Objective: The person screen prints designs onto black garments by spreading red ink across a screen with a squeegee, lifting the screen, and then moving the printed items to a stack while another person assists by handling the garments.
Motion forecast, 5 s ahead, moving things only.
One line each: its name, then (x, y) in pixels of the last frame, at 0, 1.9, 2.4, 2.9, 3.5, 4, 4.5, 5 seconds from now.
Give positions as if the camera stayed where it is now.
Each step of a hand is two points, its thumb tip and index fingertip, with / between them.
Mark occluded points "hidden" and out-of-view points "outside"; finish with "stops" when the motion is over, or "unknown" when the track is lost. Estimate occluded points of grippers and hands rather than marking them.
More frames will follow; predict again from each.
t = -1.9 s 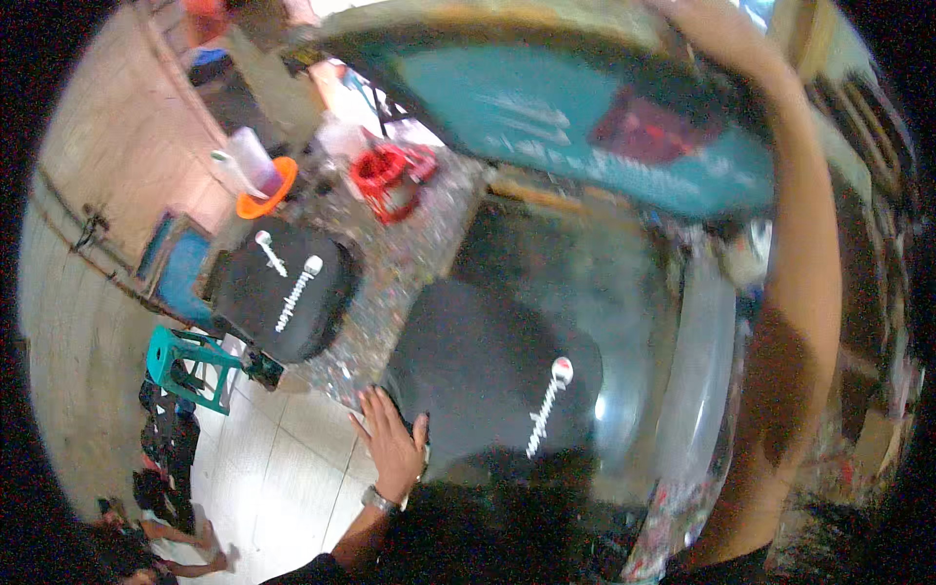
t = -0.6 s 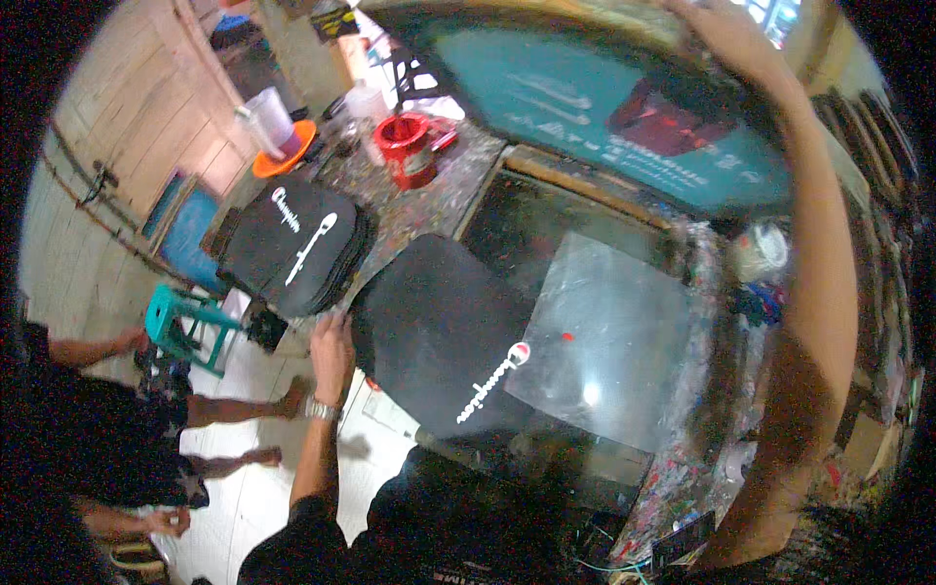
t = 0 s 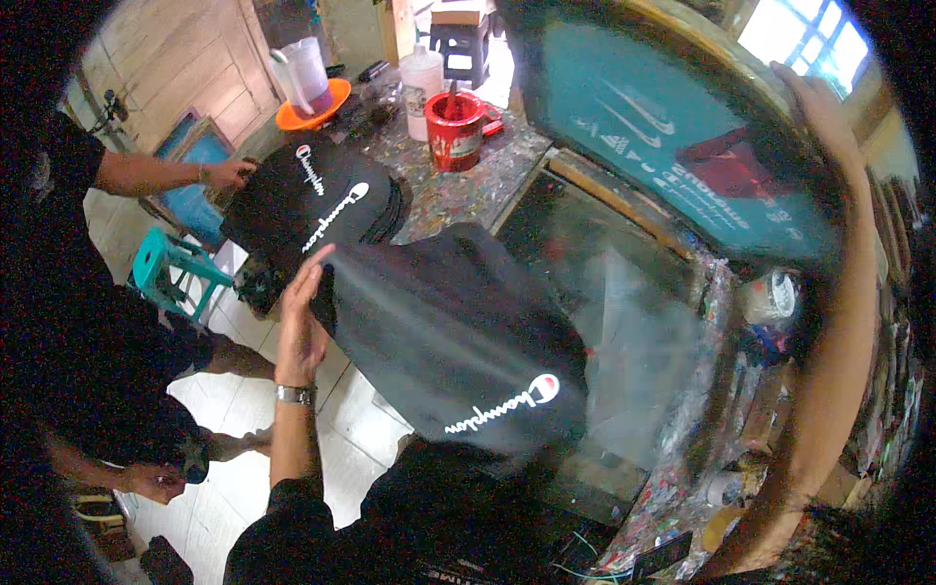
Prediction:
wooden printing screen with teal mesh: (673, 139) hidden hidden (684, 151) (618, 265) (579, 285) (578, 286) (572, 280)
small squeegee: hidden hidden hidden hidden (637, 321) (598, 334) (612, 305) (580, 357)
black Champion fabric panel: (453, 344) (324, 209) stops
black Champion fabric panel: hidden (519, 343) (521, 344) (497, 409) stops
left hand: (317, 268)/(333, 249) (506, 439)/(509, 391) (509, 436)/(509, 387) (553, 449)/(554, 394) (505, 315)/(542, 266) (493, 390)/(494, 357) (488, 390)/(492, 359) (485, 389)/(492, 358)

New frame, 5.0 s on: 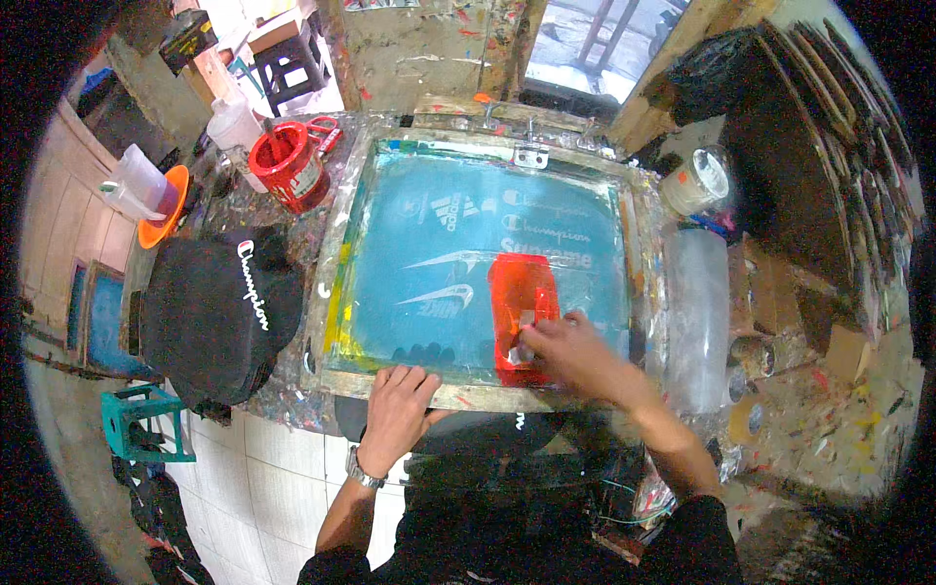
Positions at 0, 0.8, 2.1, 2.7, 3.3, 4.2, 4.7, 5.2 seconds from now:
wooden printing screen with teal mesh: (480, 263) (490, 269) (520, 61) (504, 61) (544, 59) (554, 82) (545, 79) (535, 77)
small squeegee: (524, 339) (531, 360) hidden hidden hidden hidden hidden hidden
clear plastic sheet: (696, 319) (696, 319) (696, 319) (696, 319) (696, 319) (696, 319) (696, 319) (569, 315)
black Champion fabric panel: (468, 430) (468, 430) (452, 356) (458, 347) (359, 284) (206, 312) stops
black Champion fabric panel: hidden hidden hidden hidden (449, 431) (460, 357) (450, 357) (466, 434)
left hand: (447, 412)/(436, 382) (451, 408)/(436, 376) (410, 417)/(351, 395) (373, 392)/(352, 354) (265, 282)/(264, 244) (527, 428)/(526, 397) (495, 445)/(463, 397) (559, 429)/(540, 374)
right hand: (539, 351)/(529, 334) (532, 385)/(531, 357) outside outside outside outside unknown

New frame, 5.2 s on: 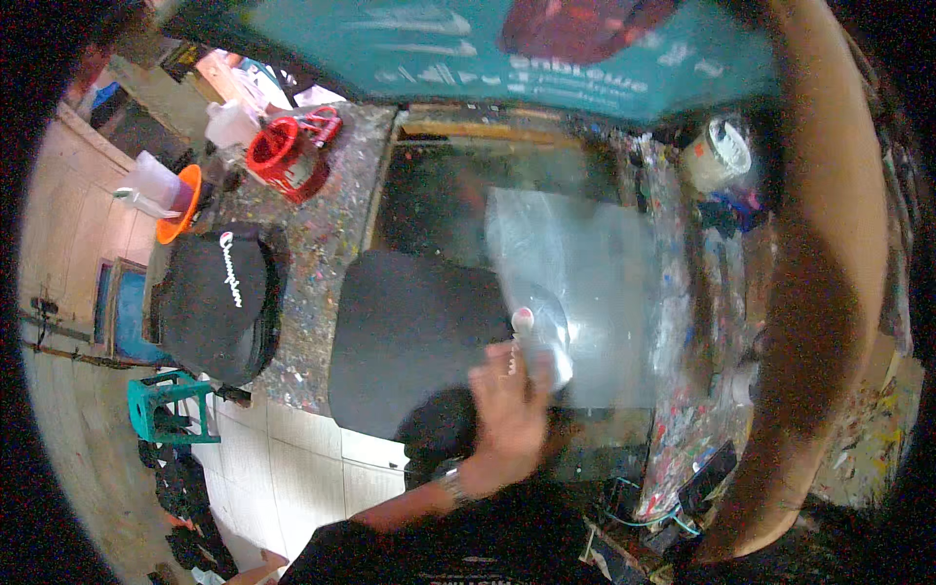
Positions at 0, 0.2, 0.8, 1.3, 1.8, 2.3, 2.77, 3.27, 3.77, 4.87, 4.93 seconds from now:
wooden printing screen with teal mesh: (497, 41) (492, 41) (487, 241) (483, 244) (496, 236) (496, 236) (496, 236) (493, 241) (487, 250) (438, 73) (454, 61)
small squeegee: hidden hidden (513, 343) (520, 325) (577, 237) (536, 238) (527, 284) (509, 240) (522, 279) hidden hidden
clear plastic sheet: (578, 297) (719, 308) stops
left hand: (556, 419)/(535, 360) (604, 376)/(603, 308) (437, 391)/(416, 361) (446, 389)/(425, 356) (505, 232)/(502, 229) (508, 231)/(505, 231) (442, 232)/(439, 199) (424, 396)/(416, 358) (434, 398)/(414, 368) (648, 446)/(646, 400) (615, 451)/(612, 403)

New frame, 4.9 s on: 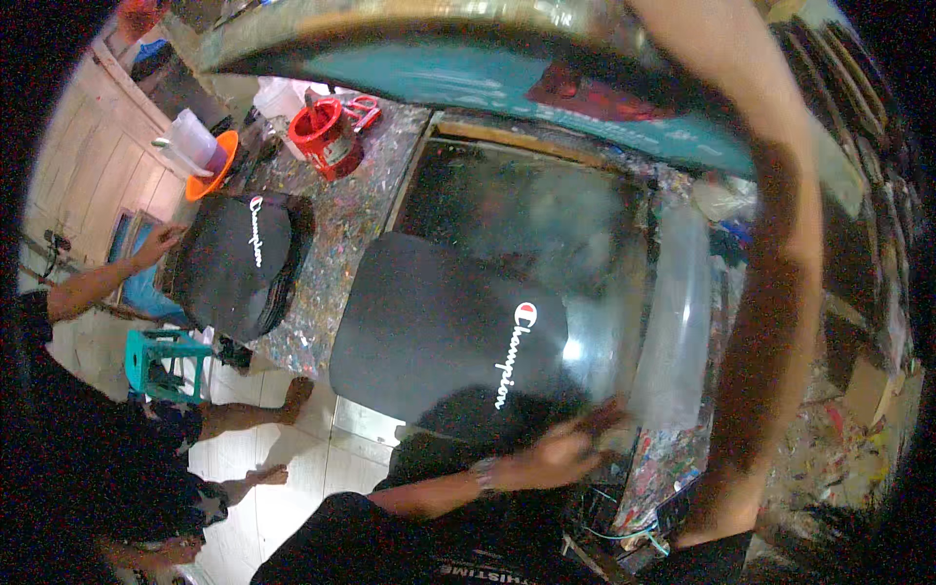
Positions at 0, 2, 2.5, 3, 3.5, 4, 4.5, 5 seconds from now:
wooden printing screen with teal mesh: (512, 66) hidden hidden (557, 52) (563, 170) (521, 238) (523, 250) (513, 239)
small squeegee: hidden hidden hidden hidden hidden (529, 290) (546, 325) (552, 305)
left hand: (605, 457)/(609, 410) (482, 418)/(468, 368) unknown

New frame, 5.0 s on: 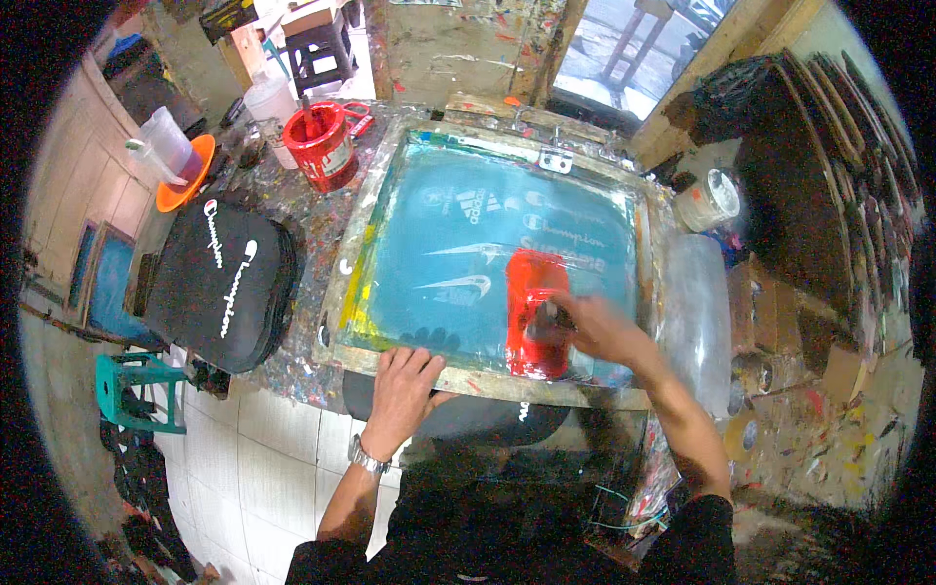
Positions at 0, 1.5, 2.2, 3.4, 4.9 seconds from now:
wooden printing screen with teal mesh: (494, 256) (515, 262) (575, 82) (568, 56) hidden
small squeegee: (548, 320) (544, 355) hidden hidden hidden
black Champion fabric panel: (468, 417) (468, 417) (468, 417) (175, 260) (220, 262)
black Champion fabric panel: hidden hidden hidden (448, 363) (475, 350)
left hand: (450, 396)/(441, 363) (448, 390)/(428, 352) (586, 425)/(576, 382) (129, 288)/(100, 303) (502, 436)/(479, 393)
right hand: (561, 336)/(554, 311) (536, 370)/(554, 347) (669, 12)/(687, 49) outside/(676, 18) unknown

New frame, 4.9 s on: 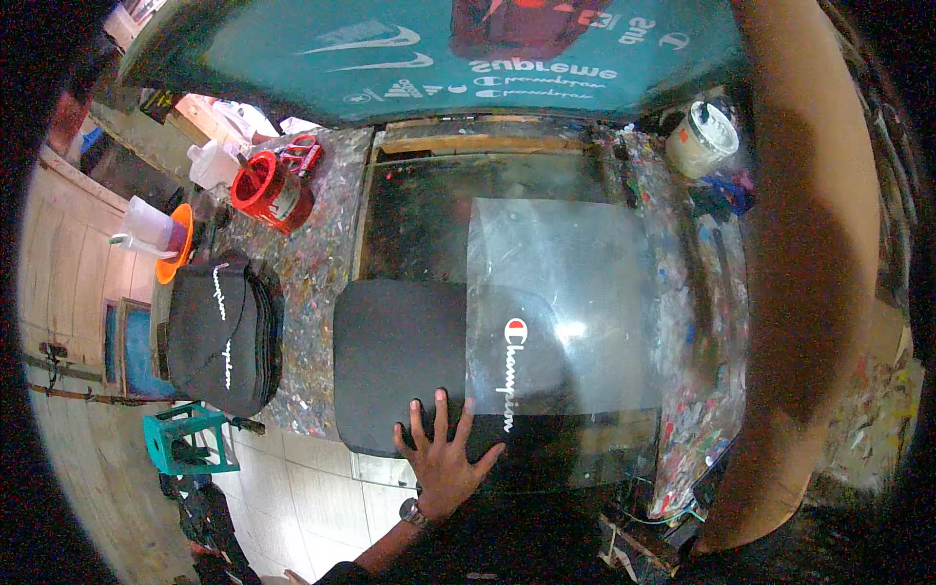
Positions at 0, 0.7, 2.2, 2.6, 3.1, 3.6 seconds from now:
wooden printing screen with teal mesh: hidden (496, 45) (469, 259) (470, 266) (476, 270) (469, 153)
small squeegee: hidden hidden (504, 254) (509, 339) (512, 363) hidden
black Champion fabric panel: (442, 369) (438, 437) (438, 437) (438, 437) (438, 437) (442, 383)
left hand: (500, 445)/(469, 405) (548, 344)/(544, 316) (429, 413)/(414, 381) (424, 418)/(411, 387) (416, 410)/(397, 378) (376, 412)/(322, 391)

